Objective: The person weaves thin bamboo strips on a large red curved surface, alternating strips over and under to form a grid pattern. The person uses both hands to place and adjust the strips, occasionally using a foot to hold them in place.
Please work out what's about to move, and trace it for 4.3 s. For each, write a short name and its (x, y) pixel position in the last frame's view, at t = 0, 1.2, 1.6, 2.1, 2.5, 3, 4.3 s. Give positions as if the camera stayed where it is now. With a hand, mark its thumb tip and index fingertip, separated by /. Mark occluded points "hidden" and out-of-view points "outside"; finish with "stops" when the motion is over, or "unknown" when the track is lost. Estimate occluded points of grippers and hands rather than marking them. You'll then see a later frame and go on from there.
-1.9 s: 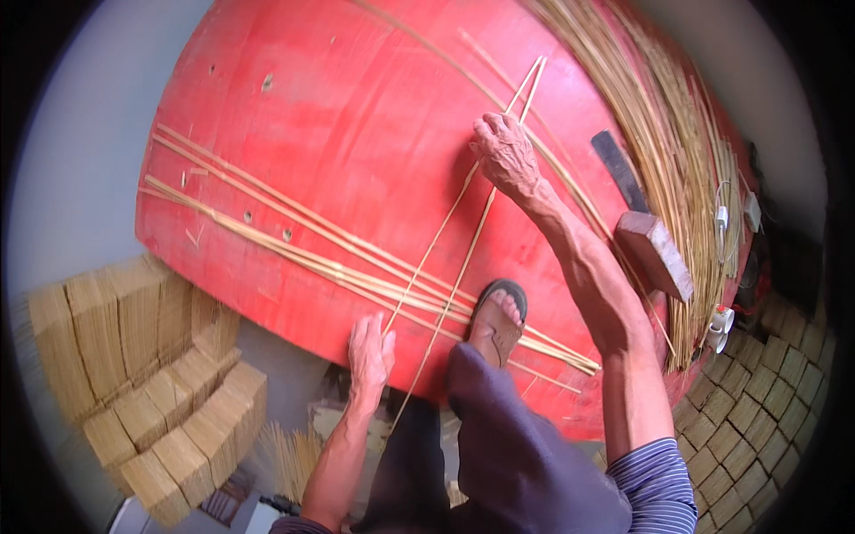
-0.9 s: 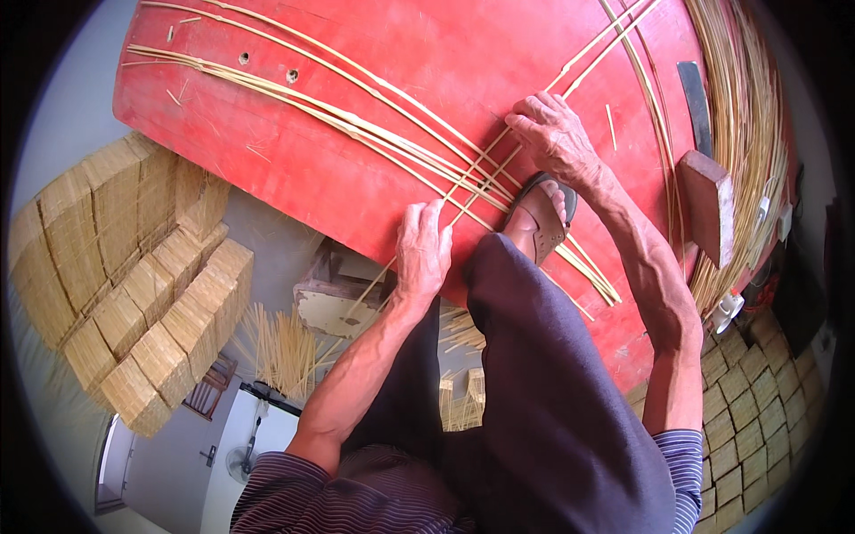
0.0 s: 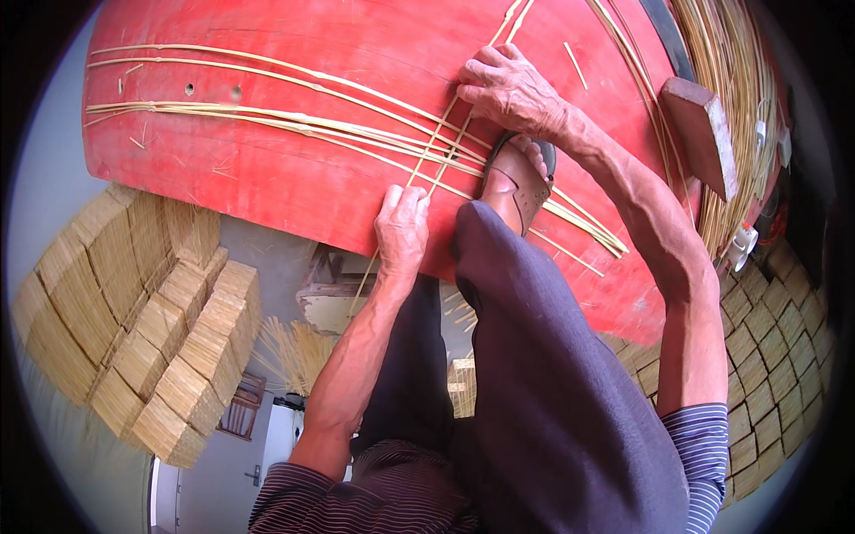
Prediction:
thin bamboo strip: (444, 120) (464, 85) stops
thin bamboo strip: (327, 76) (327, 76) (327, 76) (327, 76) (327, 76) (310, 81) (303, 76)
thin bamboo strip: (310, 133) (307, 137) (311, 132) (277, 156) (281, 165) (294, 149) (284, 144)
left hand: (423, 199)/(422, 195) (339, 152)/(330, 139) (333, 144)/(330, 135) (321, 133)/(326, 124) (337, 138)/(333, 126) (327, 140)/(327, 140) (300, 117)/(295, 86)
right hand: (477, 114)/(468, 97) (475, 106)/(470, 92) (404, 121)/(403, 113) (404, 114)/(400, 109) (403, 113)/(402, 110) (393, 121)/(394, 119) (397, 126)/(400, 123)

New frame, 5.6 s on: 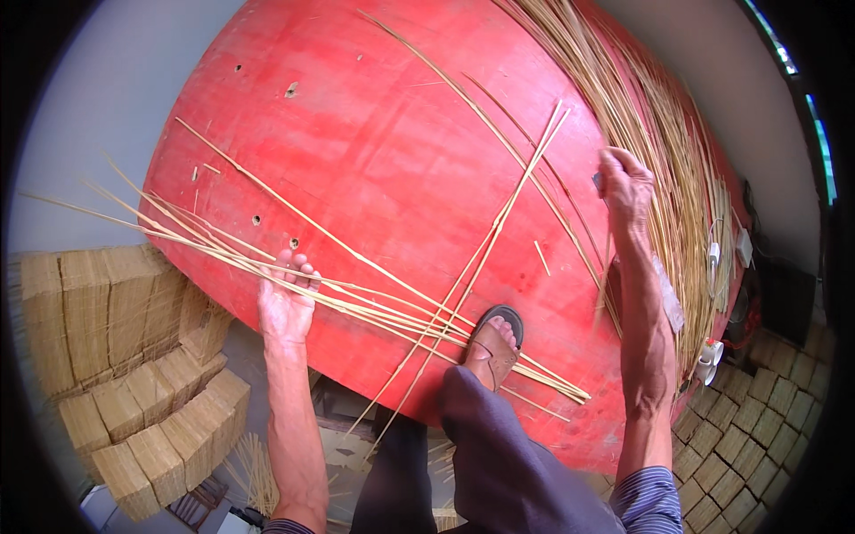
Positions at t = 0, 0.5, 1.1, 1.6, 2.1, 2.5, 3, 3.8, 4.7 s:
thin bamboo strip: (457, 283) (457, 283) (457, 283) (457, 283) (457, 283) (457, 283) (457, 283) (457, 283) (446, 301)
thin bamboo strip: (608, 247) (432, 225) (386, 248) (424, 239) (419, 237) (421, 234) (397, 274) (426, 292) (422, 294)
thin bamboo strip: (341, 283) (341, 273) (355, 259) stops
left hand: (258, 268)/(285, 250) (293, 259)/(297, 242) (334, 288)/(336, 280) (345, 337)/(349, 330) (329, 353)/(334, 347) (337, 351)/(349, 352) (361, 331)/(358, 320) (398, 349)/(395, 333) (410, 359)/(408, 355)
right hand: (603, 150)/(596, 155) (411, 235)/(414, 234) (469, 183)/(472, 181) (455, 198)/(463, 179) (453, 195)/(463, 178) (456, 194)/(464, 179) (420, 254)/(423, 252) (445, 262)/(455, 261) (459, 293)/(467, 285)

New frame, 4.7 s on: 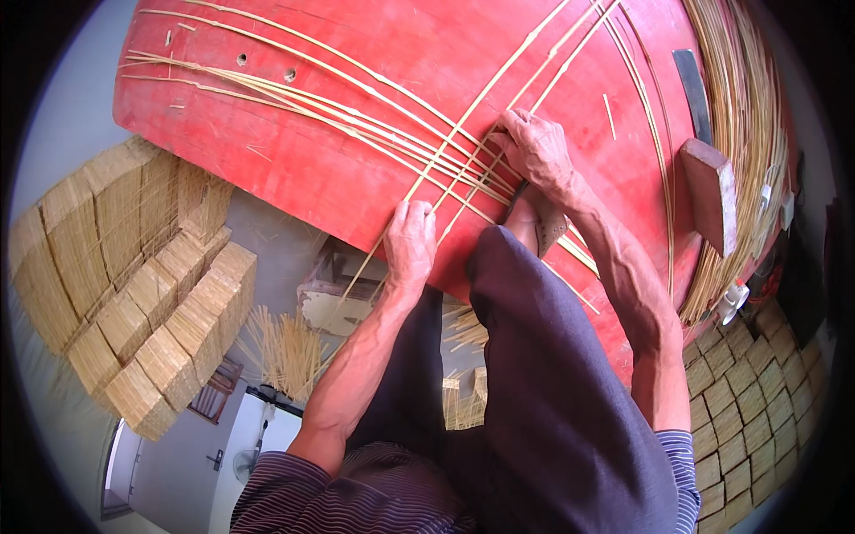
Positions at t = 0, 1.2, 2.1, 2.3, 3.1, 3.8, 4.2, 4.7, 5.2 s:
thin bamboo strip: (501, 155) (502, 154) (487, 175) stops
thin bamboo strip: (481, 144) (480, 145) (479, 149) (479, 152) (458, 174) stops
thin bamboo strip: (452, 135) (452, 135) (452, 135) (452, 138) (436, 156) stops
thin bamboo strip: hidden hidden hidden hidden (353, 134) (353, 125) (359, 125) (353, 154) (346, 156)
left hand: (429, 215)/(427, 211) (450, 215)/(446, 209) (435, 201)/(427, 202) (434, 199)/(427, 201) (401, 169)/(407, 150) (391, 155)/(407, 146) (398, 163)/(411, 150) (396, 184)/(404, 172) (395, 184)/(399, 175)
right hand: (496, 138)/(507, 130) (516, 145)/(513, 132) (490, 135)/(503, 126) (490, 135)/(505, 126) (584, 198)/(583, 202) (569, 227)/(564, 235) (564, 235)/(565, 242) (489, 230)/(488, 227) (486, 227)/(488, 230)

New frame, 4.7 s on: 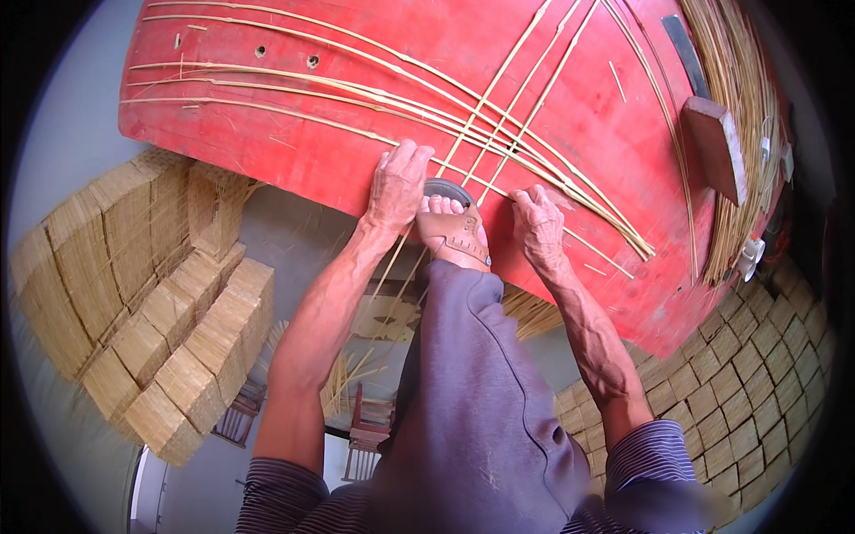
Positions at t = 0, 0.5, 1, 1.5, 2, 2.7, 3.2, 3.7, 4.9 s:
thin bamboo strip: (405, 59) (405, 59) (405, 59) (405, 59) (405, 59) (405, 59) (405, 59) (405, 59) (437, 73)
thin bamboo strip: (378, 138) (372, 140) (364, 126) stops
left hand: (423, 165)/(430, 151) (422, 164)/(426, 155) (426, 156)/(435, 143) (469, 161)/(480, 146) (469, 154)/(478, 146) (463, 162)/(472, 146) (457, 167)/(465, 149) (459, 168)/(466, 152) (462, 90)/(460, 78)
right hand: (518, 203)/(516, 200) (514, 200)/(517, 203) (517, 192)/(521, 184) (534, 201)/(540, 180) (520, 202)/(525, 175) (512, 202)/(516, 170) (511, 201)/(512, 172) (513, 195)/(515, 170) (541, 148)/(552, 142)

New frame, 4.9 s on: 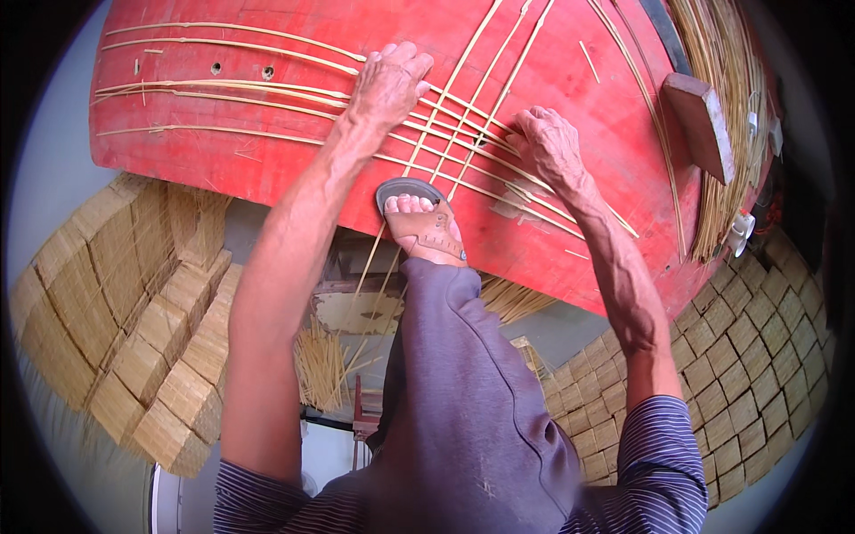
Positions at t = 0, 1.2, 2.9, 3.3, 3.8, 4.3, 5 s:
thin bamboo strip: (394, 71) (377, 44) stops
thin bamboo strip: (367, 76) (367, 66) (369, 54) (370, 55) (295, 53) stops
thin bamboo strip: (315, 142) (315, 142) (315, 142) (315, 142) (315, 142) (298, 151) (265, 143)
left hand: (425, 82)/(422, 71) (425, 105)/(422, 93) (407, 117)/(401, 110) (407, 105)/(403, 101) (406, 116)/(406, 105) (380, 159)/(378, 145) (391, 155)/(387, 141)
right hand: (513, 135)/(524, 128) (509, 152)/(520, 142) (500, 153)/(514, 147) (503, 139)/(513, 138) (511, 142)/(526, 141) (538, 185)/(543, 192) (558, 179)/(563, 186)

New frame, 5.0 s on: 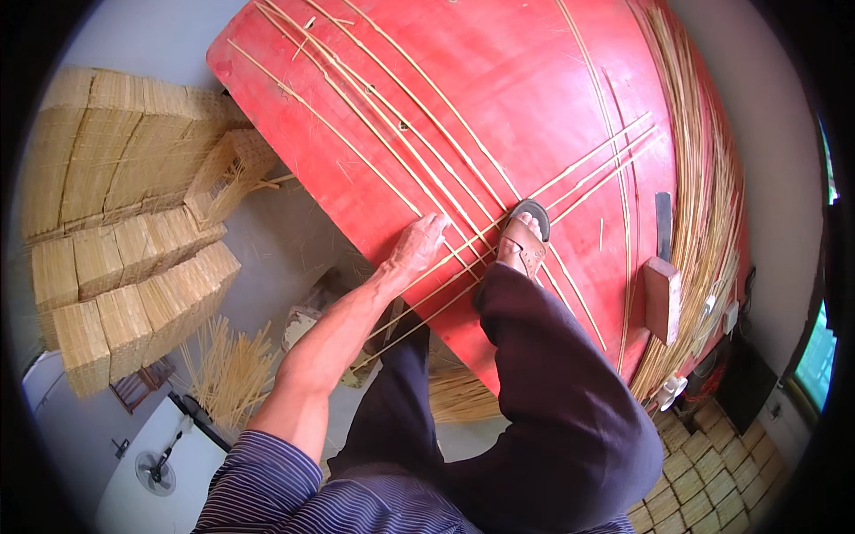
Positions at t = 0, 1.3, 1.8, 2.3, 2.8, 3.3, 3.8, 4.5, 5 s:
thin bamboo strip: (502, 218) (495, 225) (556, 175) stops
thin bamboo strip: (461, 120) (461, 120) (461, 120) (461, 120) (461, 120) (465, 163) (473, 165) (481, 166) (468, 171)
thin bamboo strip: (419, 136) (419, 136) (419, 136) (419, 136) (423, 157) (445, 176) (448, 173) (456, 174) (444, 175)
thin bamboo strip: (393, 152) (393, 152) (393, 152) (406, 188) (406, 176) (427, 183) (428, 182) (436, 184) (426, 185)
thin bamboo strip: (377, 172) (402, 196) stops
thin bamboo strip: hidden hidden hidden hidden hidden (620, 192) (620, 192) (652, 212) (664, 220)
left hand: (441, 238)/(445, 226) (443, 270)/(445, 264) (410, 188)/(406, 188) (425, 186)/(421, 187) (444, 170)/(452, 161) (442, 138)/(450, 118) (419, 124)/(439, 110) (400, 115)/(450, 112) (399, 116)/(444, 123)
right hand: (543, 308)/(544, 314) (545, 190)/(554, 200) (487, 203)/(488, 196) (481, 208)/(477, 201) (499, 189)/(503, 178) (520, 186)/(523, 169) (645, 245)/(643, 249) (637, 237)/(637, 236) (675, 170)/(670, 173)

